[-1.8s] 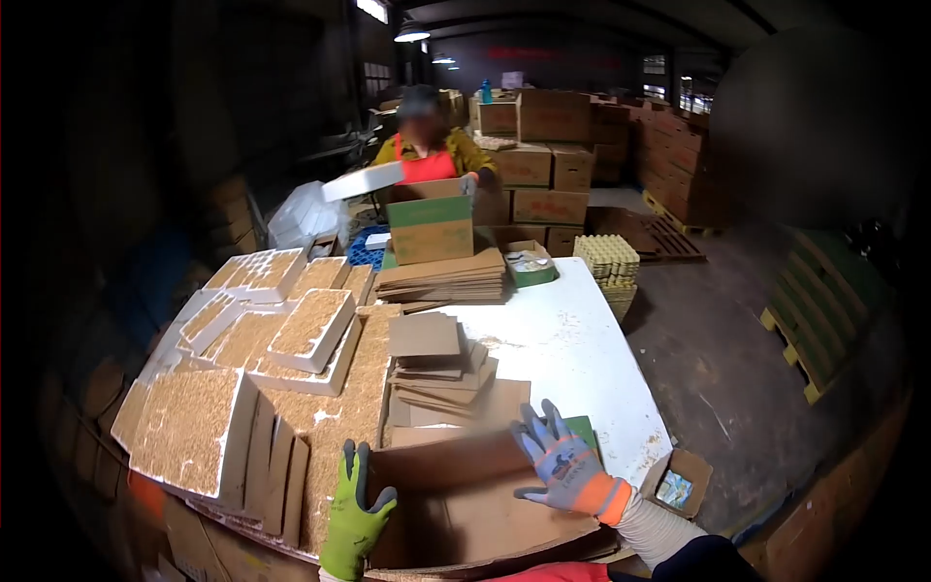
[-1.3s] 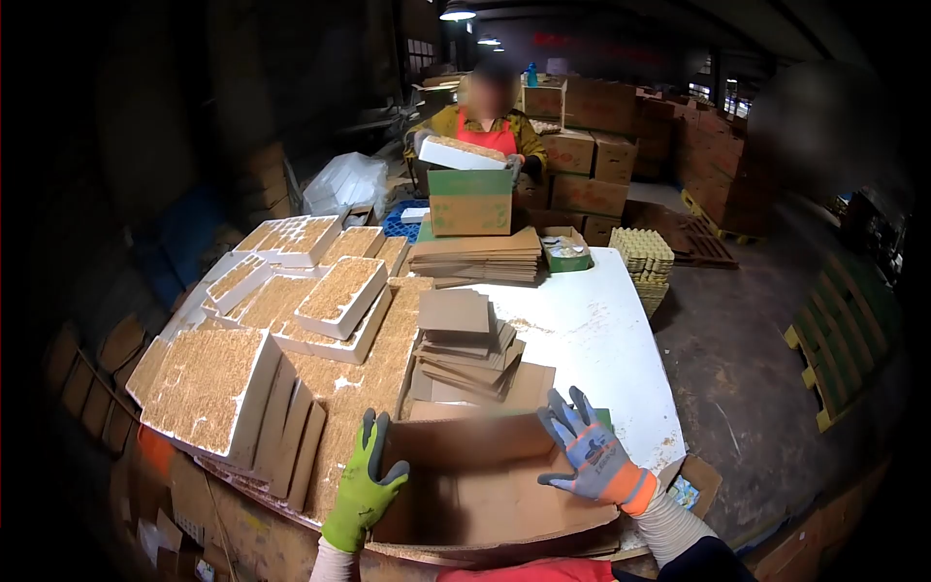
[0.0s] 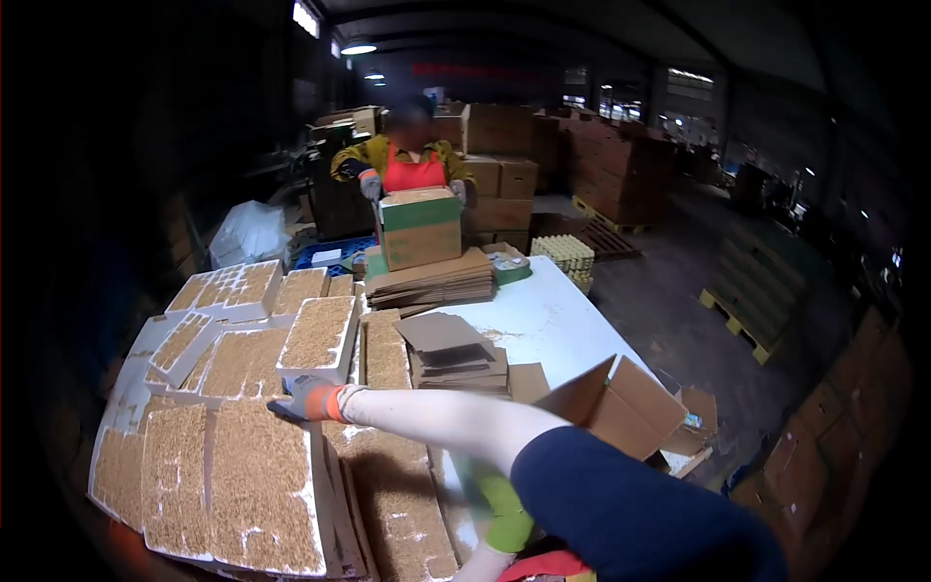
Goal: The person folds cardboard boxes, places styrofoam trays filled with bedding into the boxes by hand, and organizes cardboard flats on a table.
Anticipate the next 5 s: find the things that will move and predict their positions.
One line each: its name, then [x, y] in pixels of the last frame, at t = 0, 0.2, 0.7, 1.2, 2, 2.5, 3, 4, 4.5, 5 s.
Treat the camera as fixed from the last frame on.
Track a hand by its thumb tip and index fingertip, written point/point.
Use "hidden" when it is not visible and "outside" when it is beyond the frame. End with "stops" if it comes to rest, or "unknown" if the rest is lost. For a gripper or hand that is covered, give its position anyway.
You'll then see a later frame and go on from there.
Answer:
brown and green cardboard box: [589, 429] [598, 420] [599, 436] [588, 470] [659, 475] [676, 466] [672, 469] [578, 453] stops
styrofoam tray filled with bedding: [265, 487] [291, 488] [317, 490] [601, 377] [706, 388] [705, 391] [673, 400] [616, 421] [599, 432] [621, 432]
left hand: [538, 471]/[490, 448] [529, 467]/[483, 442] [526, 453]/[480, 428] [515, 448]/[479, 431] [538, 441]/[508, 407] [571, 437]/[552, 395] [567, 447]/[537, 400] [545, 454]/[513, 410] [591, 496]/[568, 427] [586, 506]/[575, 431]
right hand: [270, 412]/[288, 391] [302, 438]/[324, 426] [327, 437]/[330, 415] [604, 317]/[566, 338] [698, 362]/[675, 348] [696, 371]/[674, 363] [669, 376]/[659, 367] [651, 399]/[660, 385] [652, 421]/[657, 391] [658, 427]/[657, 407]

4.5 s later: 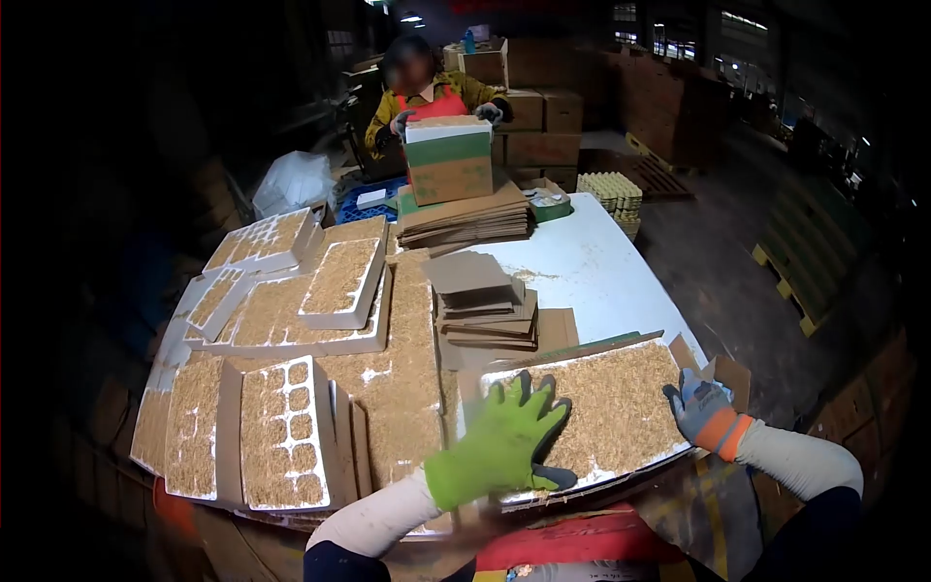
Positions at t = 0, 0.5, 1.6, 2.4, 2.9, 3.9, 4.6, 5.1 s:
brown and green cardboard box: [582, 422] [582, 422] [582, 422] [582, 422] [582, 422] [566, 433] stops
styrofoam tray filled with bedding: [582, 415] [597, 418] [570, 430] [574, 430] [584, 431] [534, 460] [564, 443] [562, 443]
left hand: [567, 484]/[559, 398] [560, 493]/[566, 404] [534, 457]/[546, 431] [543, 458]/[552, 433] [539, 466]/[537, 433] [479, 469]/[474, 438] [492, 467]/[475, 437] [490, 468]/[476, 439]
right hand: [664, 402]/[677, 366] [672, 408]/[675, 384] [634, 447]/[607, 378] [630, 448]/[601, 389] [649, 440]/[644, 375] [536, 470]/[532, 457] [524, 464]/[527, 452] [523, 467]/[527, 445]

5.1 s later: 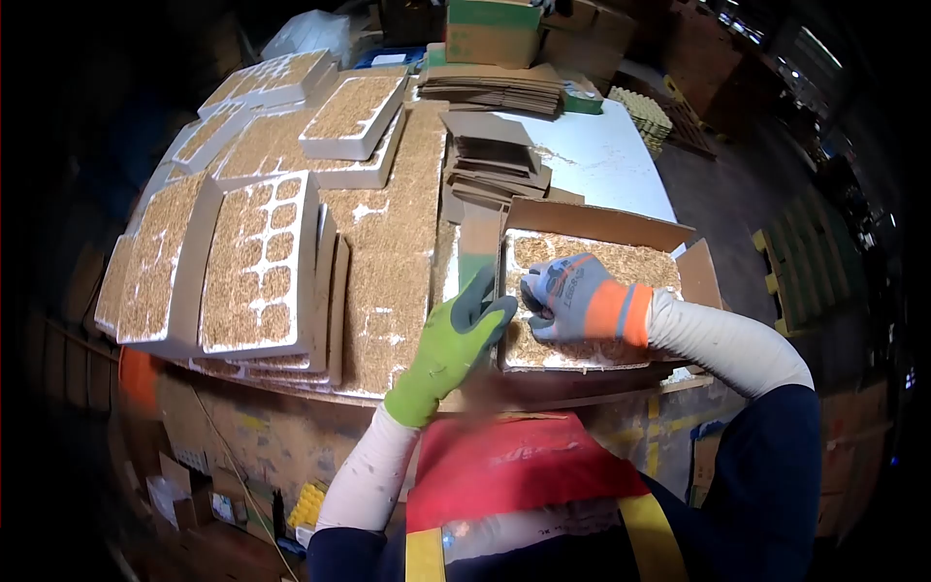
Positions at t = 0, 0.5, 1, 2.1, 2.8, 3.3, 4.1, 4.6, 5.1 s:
brown and green cardboard box: [589, 303] [659, 276] [637, 290] [606, 293] [605, 280] [600, 286] [593, 289] [588, 300] [596, 305]
styrofoam tray filled with bedding: [589, 301] [657, 279] [639, 291] [620, 288] [624, 286] [620, 291] [616, 292] [616, 298] [624, 299]
left hand: [510, 308]/[490, 277] [610, 316]/[571, 243] [528, 340]/[565, 272] [526, 312]/[518, 268] [552, 327]/[544, 276] [564, 325]/[543, 283] [561, 331]/[552, 287] [551, 328]/[540, 281] [555, 324]/[553, 283]
right hand: [535, 324]/[543, 300] [727, 234]/[706, 216] [699, 277]/[697, 295] [690, 285]/[677, 282] [630, 250]/[623, 228] [618, 261]/[617, 230] [607, 248]/[605, 235] [599, 264]/[593, 251] [621, 259]/[595, 241]

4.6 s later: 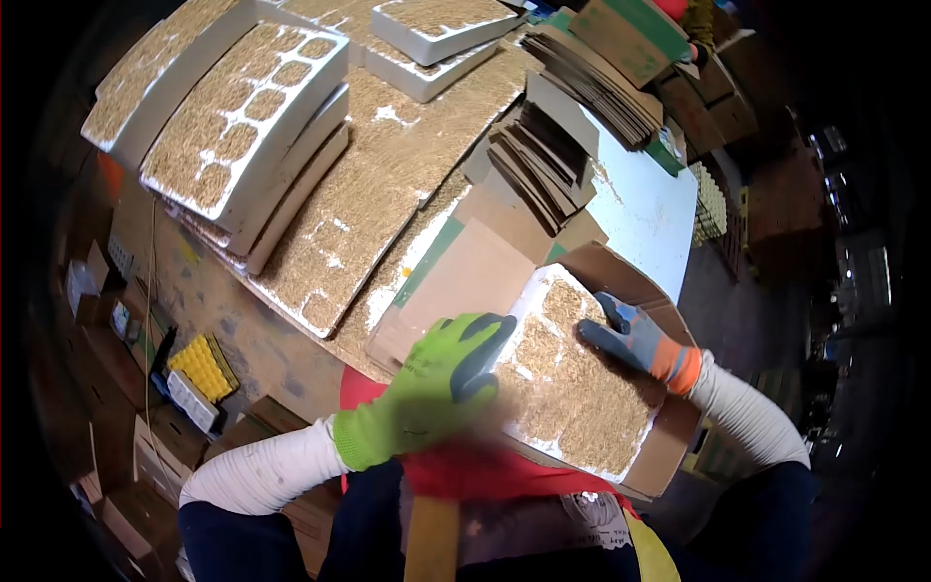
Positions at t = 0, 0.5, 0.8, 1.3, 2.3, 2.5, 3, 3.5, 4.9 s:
brown and green cardboard box: [545, 364] [549, 368] [560, 361] [559, 364] [586, 366] [592, 367] [580, 393] [580, 393] [724, 246]
styrofoam tray filled with bedding: [575, 378] [580, 387] [583, 377] [578, 386] [621, 413] [620, 410] [644, 388] [570, 240] [210, 112]
left hand: [486, 379]/[508, 322] [493, 376]/[521, 332] [498, 355]/[525, 312] [486, 366]/[514, 320] [539, 388]/[572, 346] [570, 403]/[580, 345] [614, 409]/[591, 339] [367, 226]/[448, 205] [151, 318]/[151, 287]
right hand: [582, 332]/[585, 312] [608, 350]/[595, 308] [597, 304]/[573, 317] [604, 340]/[570, 320] [660, 405]/[645, 325] [661, 400]/[644, 326] [694, 383]/[660, 301] [809, 106]/[755, 3] [791, 333]/[782, 311]

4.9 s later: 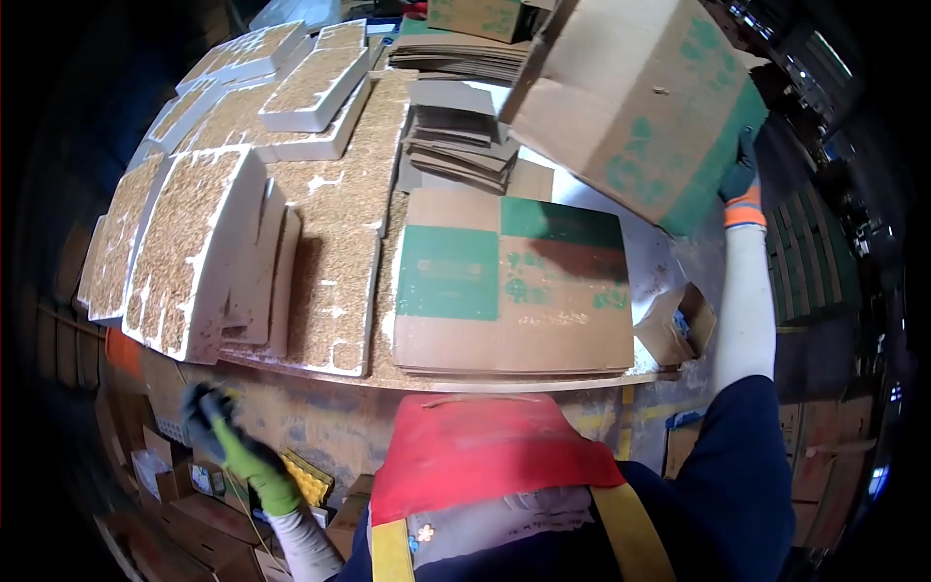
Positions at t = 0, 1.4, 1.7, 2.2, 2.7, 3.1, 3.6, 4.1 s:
brown and green cardboard box: [640, 109] [558, 164] [603, 160] [582, 183] [560, 225] [512, 271] [525, 286] [524, 284]
left hand: [208, 400]/[200, 383] [568, 251]/[577, 235] [576, 234]/[585, 236] [571, 322]/[565, 312] [467, 315]/[477, 303] [421, 376]/[429, 360] [453, 329]/[411, 286] [430, 307]/[413, 295]
right hand: [742, 136]/[721, 124] [636, 178]/[626, 165] [754, 127]/[745, 106] [647, 201]/[692, 160] [702, 216]/[696, 179] [618, 352]/[599, 324] [640, 349]/[650, 313] [630, 335]/[622, 323]

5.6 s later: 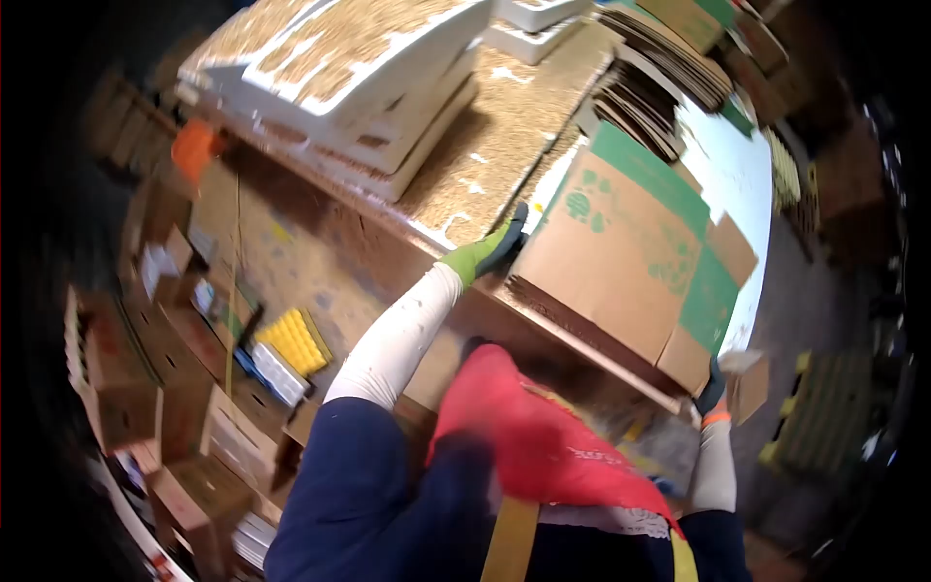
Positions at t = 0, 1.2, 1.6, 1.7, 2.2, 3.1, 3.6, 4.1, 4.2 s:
brown and green cardboard box: [633, 255] [649, 255] [672, 241] [679, 240] [695, 246] [696, 251] [680, 250] [654, 249] [650, 252]
stack of flattened green-printed boxes: [611, 306] [638, 277] [651, 257] [658, 251] [668, 240] [666, 256] [660, 265] [645, 265] [641, 267]
left hand: [510, 238]/[530, 220] [541, 257]/[525, 230] [595, 239]/[602, 219] [597, 238]/[605, 218] [648, 204]/[652, 193] [686, 186]/[687, 181] [643, 179]/[632, 137] [581, 236]/[558, 200] [576, 236]/[555, 200]
right hand: [703, 367]/[697, 352] [706, 340]/[717, 303] [719, 285]/[722, 273] [725, 259]/[727, 248] [720, 243]/[721, 232] [724, 240]/[728, 231] [711, 238]/[720, 223] stops

